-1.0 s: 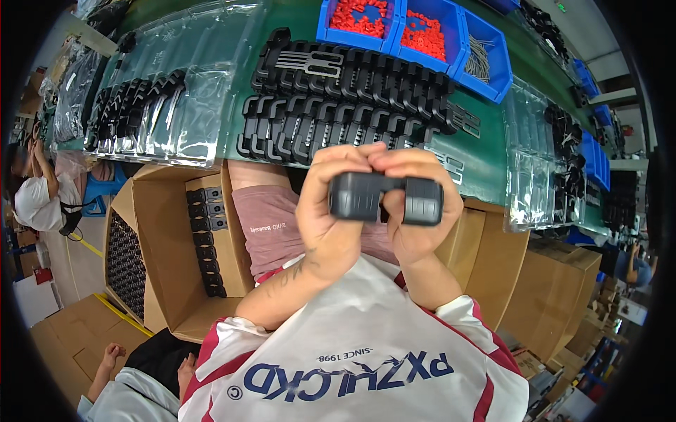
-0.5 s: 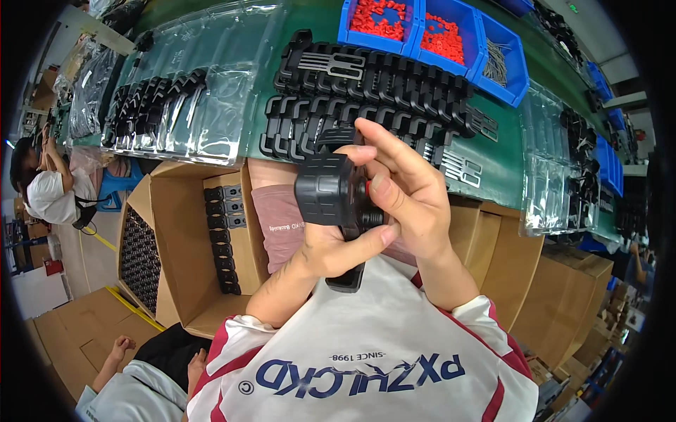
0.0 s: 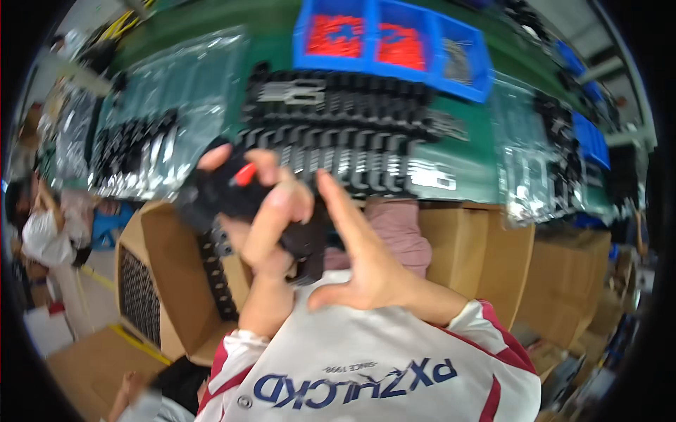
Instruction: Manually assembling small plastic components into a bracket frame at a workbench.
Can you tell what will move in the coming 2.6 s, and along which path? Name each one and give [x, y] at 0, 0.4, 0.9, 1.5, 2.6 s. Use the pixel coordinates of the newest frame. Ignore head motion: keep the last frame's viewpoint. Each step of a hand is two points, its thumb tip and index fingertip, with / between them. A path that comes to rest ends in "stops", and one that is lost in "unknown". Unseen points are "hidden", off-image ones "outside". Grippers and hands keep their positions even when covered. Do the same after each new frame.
black plastic bracket assembly with red button: [251, 206] [472, 45] [491, 41] [508, 39] [508, 39]
flat brown cardboard divider sheet: [443, 251] [443, 251] [443, 251] [442, 263] [570, 352]
left hand: [289, 199]/[229, 145] [389, 272]/[395, 192] [365, 252]/[372, 246] [423, 322]/[425, 301] [346, 306]/[359, 283]
right hand: [306, 284]/[328, 179] [505, 98]/[505, 71] [541, 257]/[542, 253] [434, 319]/[429, 319] [540, 365]/[550, 352]

